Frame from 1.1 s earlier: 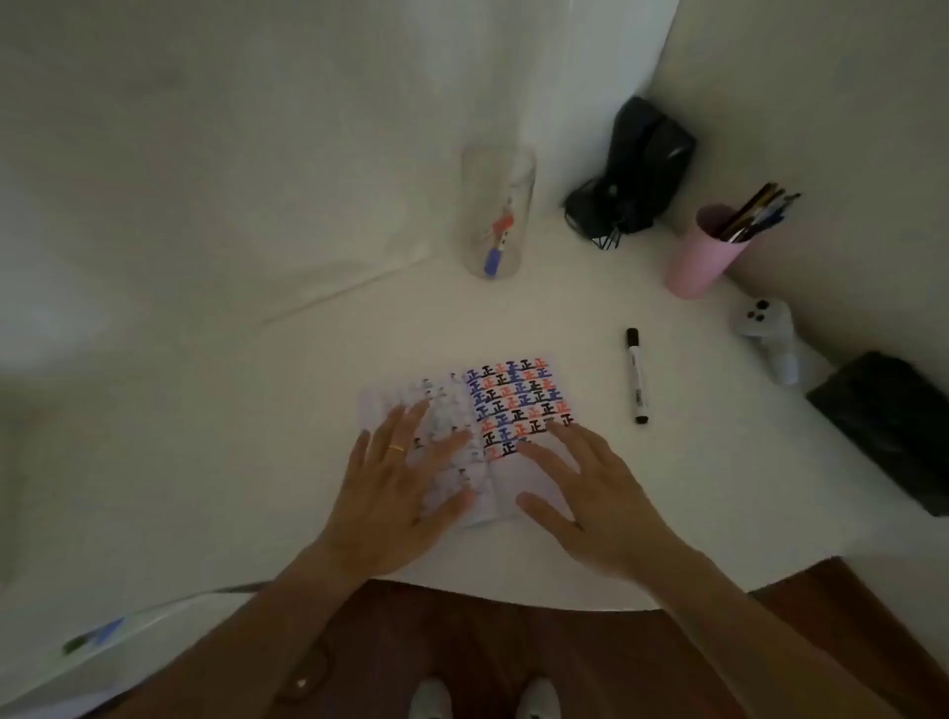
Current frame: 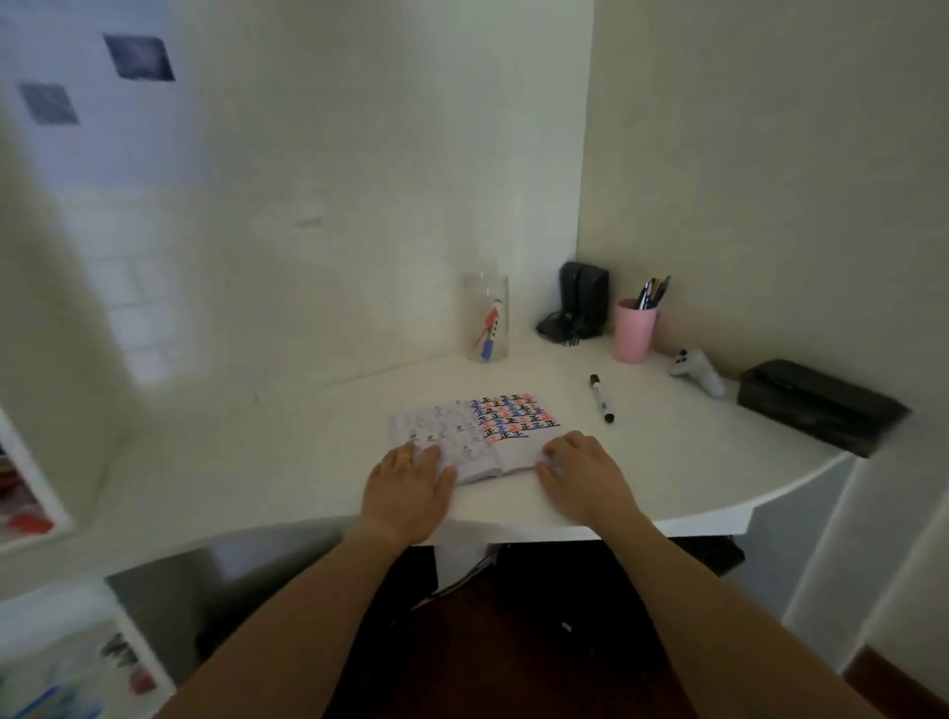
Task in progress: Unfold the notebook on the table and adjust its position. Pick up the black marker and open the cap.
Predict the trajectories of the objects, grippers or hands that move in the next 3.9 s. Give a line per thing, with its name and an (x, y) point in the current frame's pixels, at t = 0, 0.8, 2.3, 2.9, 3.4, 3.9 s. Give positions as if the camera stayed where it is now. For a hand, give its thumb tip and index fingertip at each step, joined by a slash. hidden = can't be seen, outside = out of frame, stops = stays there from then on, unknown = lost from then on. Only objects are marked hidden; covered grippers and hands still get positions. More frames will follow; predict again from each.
black whiteboard marker: (602, 399) hidden (531, 360) (530, 367) (527, 361) (566, 357)
black marker cap: (595, 379) hidden (545, 393) (499, 387) (503, 383) (484, 387)
left hand: (450, 470)/(433, 454) (492, 404)/(489, 403) (491, 396)/(492, 394) (502, 382)/(502, 379) (501, 369)/(491, 399) (488, 380)/(484, 386)
right hand: (543, 465)/(551, 457) (536, 373)/(537, 373) (522, 374)/(538, 372) (513, 373)/(512, 371) (516, 363)/(507, 372) (548, 360)/(538, 359)

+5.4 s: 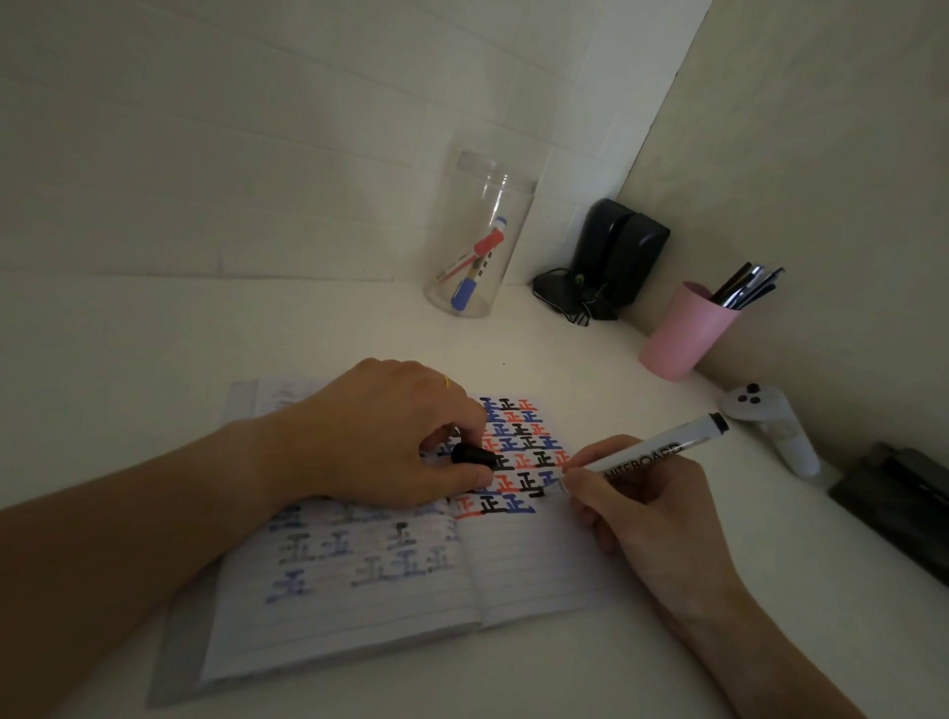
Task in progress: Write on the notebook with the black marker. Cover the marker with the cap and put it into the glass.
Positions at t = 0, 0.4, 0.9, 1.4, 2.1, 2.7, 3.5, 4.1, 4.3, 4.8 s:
black whiteboard marker: (638, 458) (639, 459) (635, 463) (648, 455) (617, 325) (572, 360) (556, 358) (564, 363) (559, 361) (554, 283)
black marker cap: (474, 455) (474, 455) (473, 455) (472, 455) (469, 413) (447, 350) (481, 363) (478, 378) (474, 376) (487, 324)
left hand: (502, 472)/(478, 453) (502, 472)/(476, 452) (503, 472)/(480, 451) (503, 473)/(483, 452) (503, 418)/(492, 417) (453, 357)/(464, 344) (485, 338)/(462, 392) (483, 346)/(444, 413) (476, 352)/(436, 412) (426, 323)/(383, 362)
right hand: (565, 473)/(566, 477) (567, 477)/(569, 481) (562, 482)/(561, 487) (571, 481)/(571, 490) (549, 322)/(564, 318) (542, 358)/(537, 353) (548, 357)/(512, 356) (545, 367)/(511, 360) (540, 361)/(505, 350) (596, 255)/(624, 217)

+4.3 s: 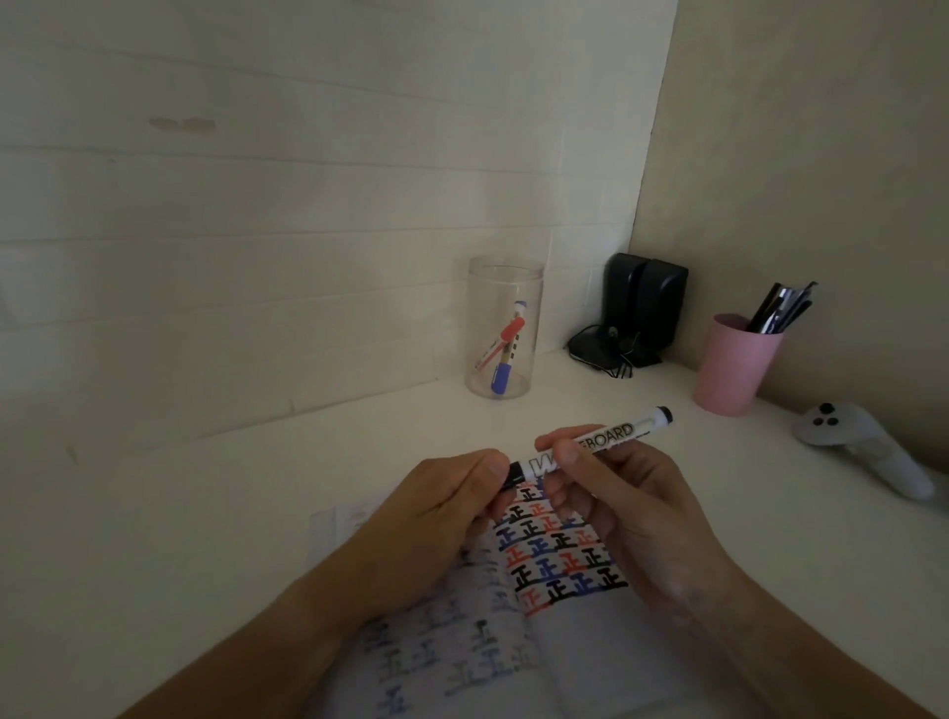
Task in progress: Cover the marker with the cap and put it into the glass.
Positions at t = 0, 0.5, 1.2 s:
black whiteboard marker: (584, 446) (568, 370) (492, 295)
black marker cap: (510, 476) (516, 420) (487, 328)
left hand: (507, 454)/(483, 515) (461, 433)/(432, 473) (433, 416)/(413, 437)
right hand: (565, 452)/(535, 443) (598, 338)/(616, 299) (497, 246)/(495, 242)

